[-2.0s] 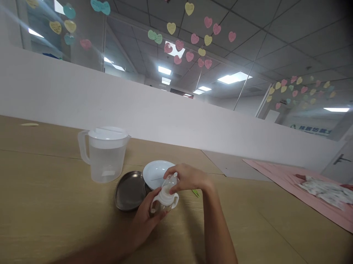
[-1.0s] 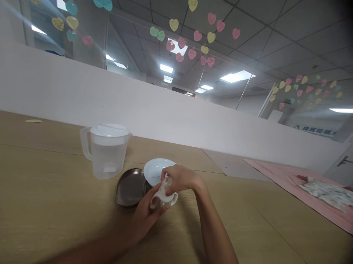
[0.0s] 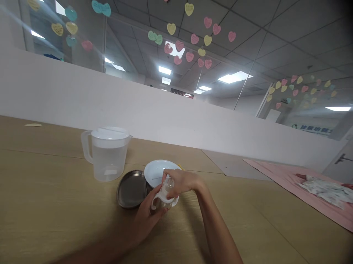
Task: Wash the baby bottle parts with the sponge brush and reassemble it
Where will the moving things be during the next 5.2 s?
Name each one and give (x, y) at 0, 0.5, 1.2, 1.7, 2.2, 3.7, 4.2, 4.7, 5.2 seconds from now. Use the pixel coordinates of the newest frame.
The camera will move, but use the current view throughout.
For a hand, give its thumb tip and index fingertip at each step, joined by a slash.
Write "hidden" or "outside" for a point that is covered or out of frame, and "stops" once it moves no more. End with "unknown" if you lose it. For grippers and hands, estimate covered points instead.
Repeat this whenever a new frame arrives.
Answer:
clear dome bottle cap: (168, 185) (171, 185) (171, 184) (173, 184) (179, 175) (179, 171) (167, 179) (164, 176) (164, 176)
right hand: (170, 199)/(164, 183) (171, 202)/(165, 184) (170, 196)/(167, 181) (172, 200)/(165, 181) (181, 191)/(174, 170) (181, 179)/(178, 166) (164, 185)/(165, 181) (164, 196)/(169, 190) (169, 201)/(167, 190)

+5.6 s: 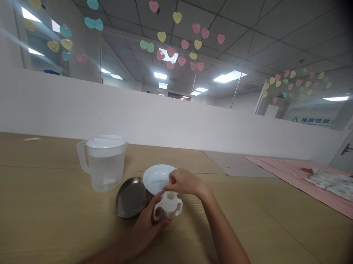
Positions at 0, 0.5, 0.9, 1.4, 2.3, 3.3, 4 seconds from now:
white screw collar ring: (170, 199) (170, 196) (179, 173) (174, 156) (193, 151) (166, 161) (169, 165)
clear silicone nipple: (171, 194) (172, 188) (183, 167) (180, 153) (196, 151) (169, 159) (177, 158)
weighted bottle straw with disc: hidden hidden (173, 188) (167, 166) (163, 180) hidden hidden
left hand: (170, 218)/(166, 192) (171, 219)/(166, 193) (162, 203)/(158, 181) (170, 160)/(173, 158) (165, 173)/(168, 175) (172, 165)/(172, 156) (171, 169)/(176, 157)
right hand: (164, 190)/(173, 192) (177, 188)/(169, 188) (184, 168)/(180, 163) (183, 153)/(184, 149) (200, 146)/(202, 145) (164, 160)/(166, 156) (178, 152)/(174, 154)

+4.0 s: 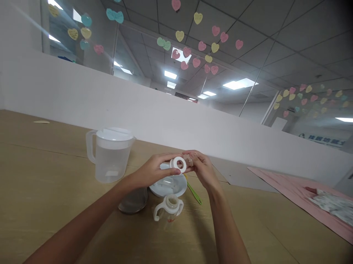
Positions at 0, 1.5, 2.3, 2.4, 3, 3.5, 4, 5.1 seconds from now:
white screw collar ring: (178, 165) (161, 186) stops
clear silicone nipple: (188, 160) (170, 186) stops
translucent pitcher with white lid: (112, 155) (112, 155) (112, 155) (113, 155) (125, 156) (128, 155) stops
left hand: (181, 170)/(186, 158) (117, 128)/(113, 128) (98, 130)/(95, 126) (99, 131)/(100, 127) (128, 137)/(131, 133) (134, 140)/(137, 136) (137, 141)/(141, 138) (139, 141)/(145, 139)
right hand: (189, 154)/(183, 155) (198, 158)/(196, 162) (206, 159)/(205, 163) (206, 161)/(204, 165) (208, 185)/(207, 188) stops

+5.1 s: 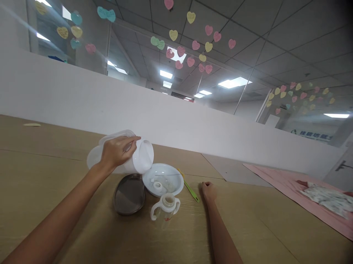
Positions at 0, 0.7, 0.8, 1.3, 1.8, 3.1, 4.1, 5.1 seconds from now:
translucent pitcher with white lid: (123, 154) (123, 154) (123, 154) (123, 154) (123, 155) (143, 172) (141, 172) (140, 172)
left hand: (134, 142)/(139, 140) (134, 142)/(140, 140) (134, 142)/(140, 140) (134, 142)/(140, 139) (121, 135)/(126, 130) (160, 156)/(163, 155) stops

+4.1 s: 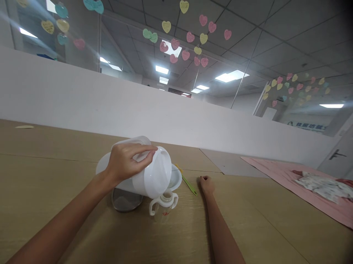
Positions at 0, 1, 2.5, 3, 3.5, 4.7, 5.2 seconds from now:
weighted bottle straw with disc: hidden hidden hidden hidden hidden (162, 170) (162, 159)
translucent pitcher with white lid: (137, 170) (136, 169) (104, 154) (103, 157) (101, 159) stops
yellow sponge brush with green handle: (186, 181) (186, 181) (186, 181) (186, 181) (186, 181) (193, 163) (184, 160)
left hand: (153, 152)/(156, 151) (153, 152)/(156, 152) (83, 126)/(84, 122) unknown
right hand: (202, 177)/(202, 179) (202, 177)/(201, 180) (202, 177)/(202, 180) (201, 177)/(201, 180) (193, 179)/(191, 183) (197, 174)/(194, 174) (188, 173)/(187, 171)

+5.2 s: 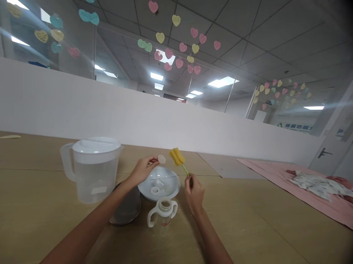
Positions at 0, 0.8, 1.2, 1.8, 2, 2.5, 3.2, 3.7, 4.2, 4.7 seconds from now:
clear dome bottle cap: (158, 184) (158, 184) (158, 184) (158, 184) (158, 184) (158, 184) (158, 184) (158, 184) (161, 184) (157, 168)
weighted bottle straw with disc: (159, 166) (154, 160) (155, 163) (149, 161) (153, 165) (153, 162) (124, 183) (116, 201) (121, 202) (121, 202)
yellow sponge brush with green handle: (183, 165) (172, 175) (173, 171) (169, 179) (176, 172) (170, 178) (177, 175) stops
left hand: (160, 162)/(161, 162) (154, 155)/(156, 154) (159, 156)/(161, 156) (156, 155)/(155, 155) (160, 157)/(159, 157) (156, 155)/(156, 153) (133, 179)/(136, 176) (138, 186)/(131, 185) (163, 184)/(161, 188) (162, 171)/(162, 165)
right hand: (187, 179)/(185, 177) (184, 184)/(181, 183) (183, 183)/(180, 180) (183, 186)/(181, 187) (186, 184)/(183, 184) (184, 187)/(181, 187) (188, 185)/(186, 186) stops

